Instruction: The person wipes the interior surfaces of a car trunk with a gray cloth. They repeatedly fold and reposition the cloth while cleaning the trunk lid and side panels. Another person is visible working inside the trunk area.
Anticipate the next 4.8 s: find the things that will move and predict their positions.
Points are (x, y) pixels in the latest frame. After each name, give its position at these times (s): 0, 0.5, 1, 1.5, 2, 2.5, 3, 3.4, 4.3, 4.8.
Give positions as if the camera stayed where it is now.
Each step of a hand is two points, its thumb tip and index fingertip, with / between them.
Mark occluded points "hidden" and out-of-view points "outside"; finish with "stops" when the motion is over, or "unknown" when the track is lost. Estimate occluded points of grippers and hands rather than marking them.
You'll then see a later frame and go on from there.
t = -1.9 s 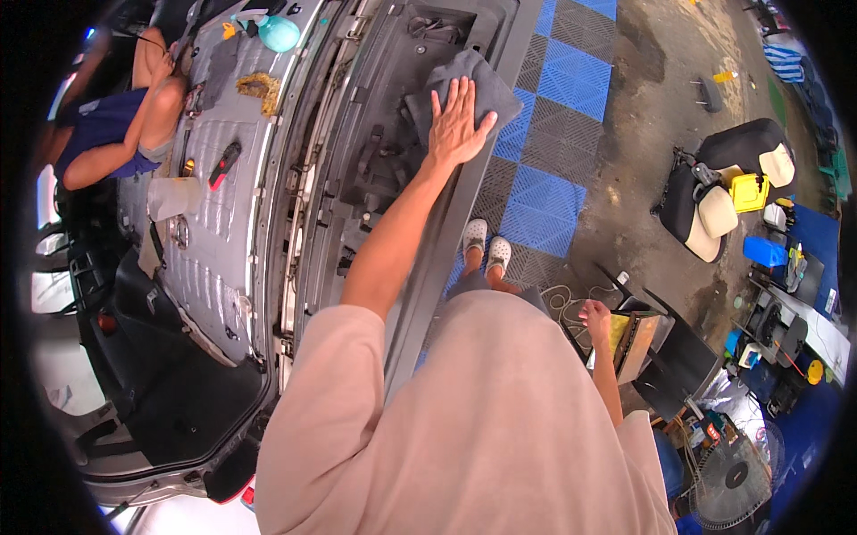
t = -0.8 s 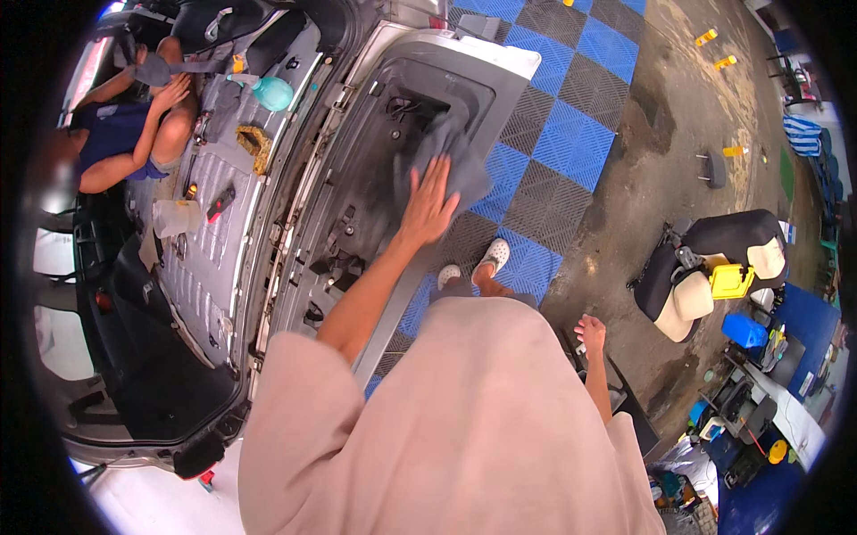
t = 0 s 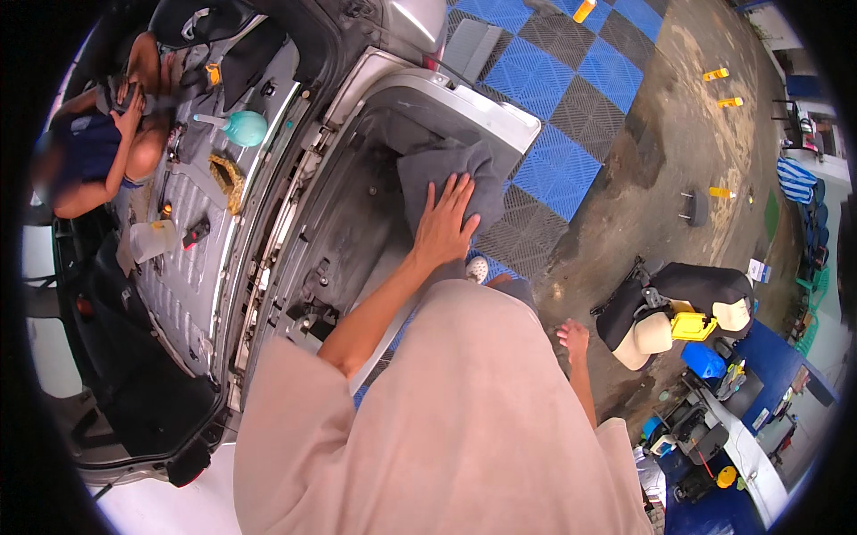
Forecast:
gray cloth: (450, 183) (420, 155) (423, 154) (396, 117) (454, 153) (389, 121) (472, 152) (468, 150) (378, 116) (390, 117)
left hand: (476, 217)/(470, 181) (460, 148)/(420, 132) (467, 165)/(438, 147) (421, 111)/(385, 103) (494, 164)/(461, 140) (423, 111)/(387, 98) (523, 180)/(500, 154) (371, 322)/(356, 331) (345, 331)/(343, 366) (341, 331)/(342, 368)
right hand: (568, 320)/(564, 322) (583, 269)/(581, 276) (622, 177)/(621, 183) (610, 186)/(609, 190) (602, 213)/(602, 220) (615, 190)/(613, 196) (517, 153)/(508, 141) (461, 175)/(459, 132) (377, 120)/(351, 114) (402, 115)/(378, 110)

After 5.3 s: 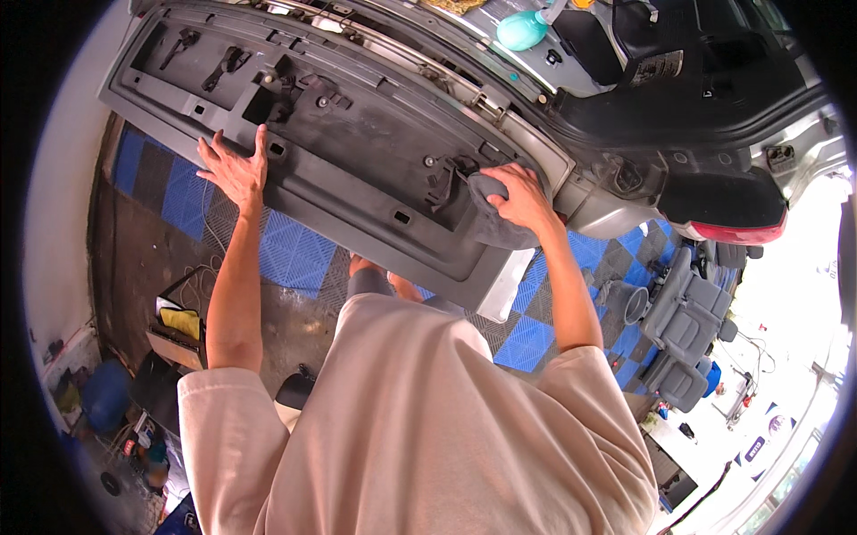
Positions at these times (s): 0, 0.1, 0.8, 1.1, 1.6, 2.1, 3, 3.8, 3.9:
gray cloth: (503, 211) (504, 211) (588, 277) (469, 212) (472, 209) (472, 212) (569, 213) (458, 132) (452, 126)
right hand: (494, 195)/(489, 164) (498, 194)/(495, 171) (642, 240)/(641, 229) (482, 182)/(493, 158) (487, 179)/(489, 153) (489, 186)/(501, 174) (620, 208)/(605, 208) (440, 136)/(447, 118) (422, 122)/(430, 107)

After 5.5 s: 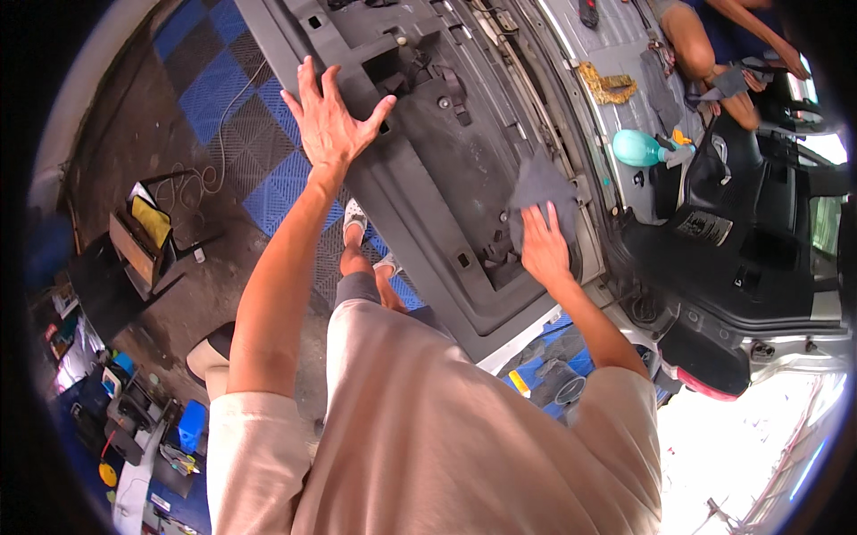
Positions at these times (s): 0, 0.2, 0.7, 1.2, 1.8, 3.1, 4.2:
gray cloth: (544, 201) (544, 204) (507, 179) (516, 220) (504, 205) (483, 196) (464, 129)
left hand: (393, 100)/(335, 66) (395, 101)/(336, 67) (394, 103)/(335, 67) (392, 103)/(334, 66) (376, 103)/(337, 71) (395, 62)/(397, 55) (368, 70)/(364, 40)
right hand: (523, 229)/(524, 204) (524, 245)/(524, 215) (466, 200)/(468, 167) (477, 224)/(486, 199) (465, 222)/(473, 194) (429, 199)/(463, 169) (429, 152)/(446, 115)

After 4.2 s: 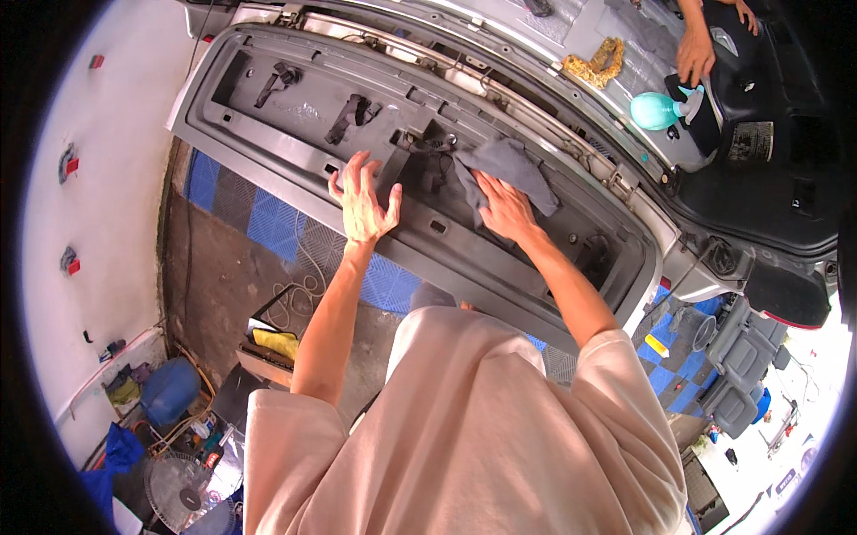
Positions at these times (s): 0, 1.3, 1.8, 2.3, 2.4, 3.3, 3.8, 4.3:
gray cloth: (503, 175) (543, 211) (503, 184) (503, 184) (495, 176) (495, 180) (482, 182) (591, 240)
left hand: (399, 185)/(379, 163) (410, 157)/(408, 153) (344, 186)/(341, 187) (349, 186)/(346, 185) (350, 186)/(347, 185) (352, 182)/(348, 181) (327, 183)/(328, 178) (338, 182)/(334, 175)
right hand: (486, 208)/(482, 171) (524, 245)/(517, 206) (496, 228)/(472, 193) (488, 217)/(471, 179) (479, 206)/(469, 169) (483, 207)/(471, 172) (434, 198)/(440, 186) (637, 247)/(618, 261)

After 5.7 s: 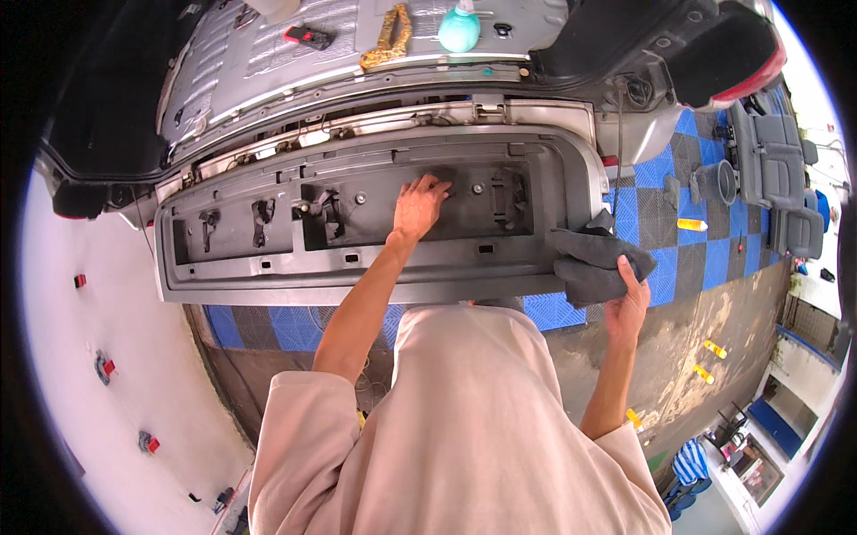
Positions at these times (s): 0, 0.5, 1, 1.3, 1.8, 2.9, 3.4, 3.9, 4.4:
gray cloth: (597, 262) (572, 260) (570, 261) (571, 260) (575, 260) (441, 176) (371, 199) (369, 200) (482, 193)
left hand: (443, 195)/(446, 186) (442, 200)/(443, 193) (430, 200)/(431, 194) (400, 203)/(407, 205) (439, 231)/(440, 217) (295, 264)/(298, 268) stops
right hand: (624, 259)/(624, 250) (578, 273)/(580, 265) (573, 272)/(574, 267) (578, 267)/(574, 267) (581, 264)/(584, 268) (474, 226)/(454, 224) (372, 236)/(360, 229) (385, 232)/(360, 234) (510, 228)/(480, 227)

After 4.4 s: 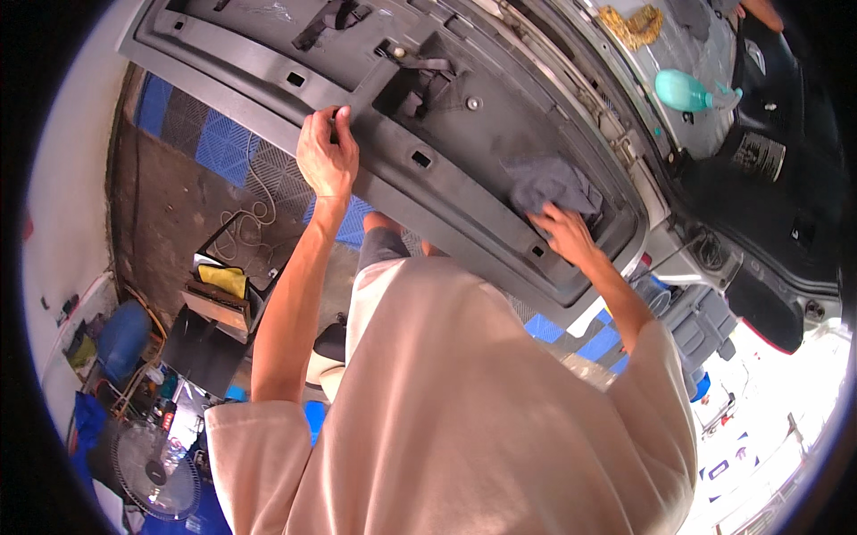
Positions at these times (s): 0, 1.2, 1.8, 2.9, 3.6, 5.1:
gray cloth: (553, 190) (509, 137) (475, 104) (497, 117) (575, 210) (547, 139)
right hand: (548, 236)/(527, 213) (510, 192)/(483, 172) (462, 148)/(433, 132) (463, 135)/(468, 113) (591, 213)/(604, 207) (536, 138)/(547, 104)

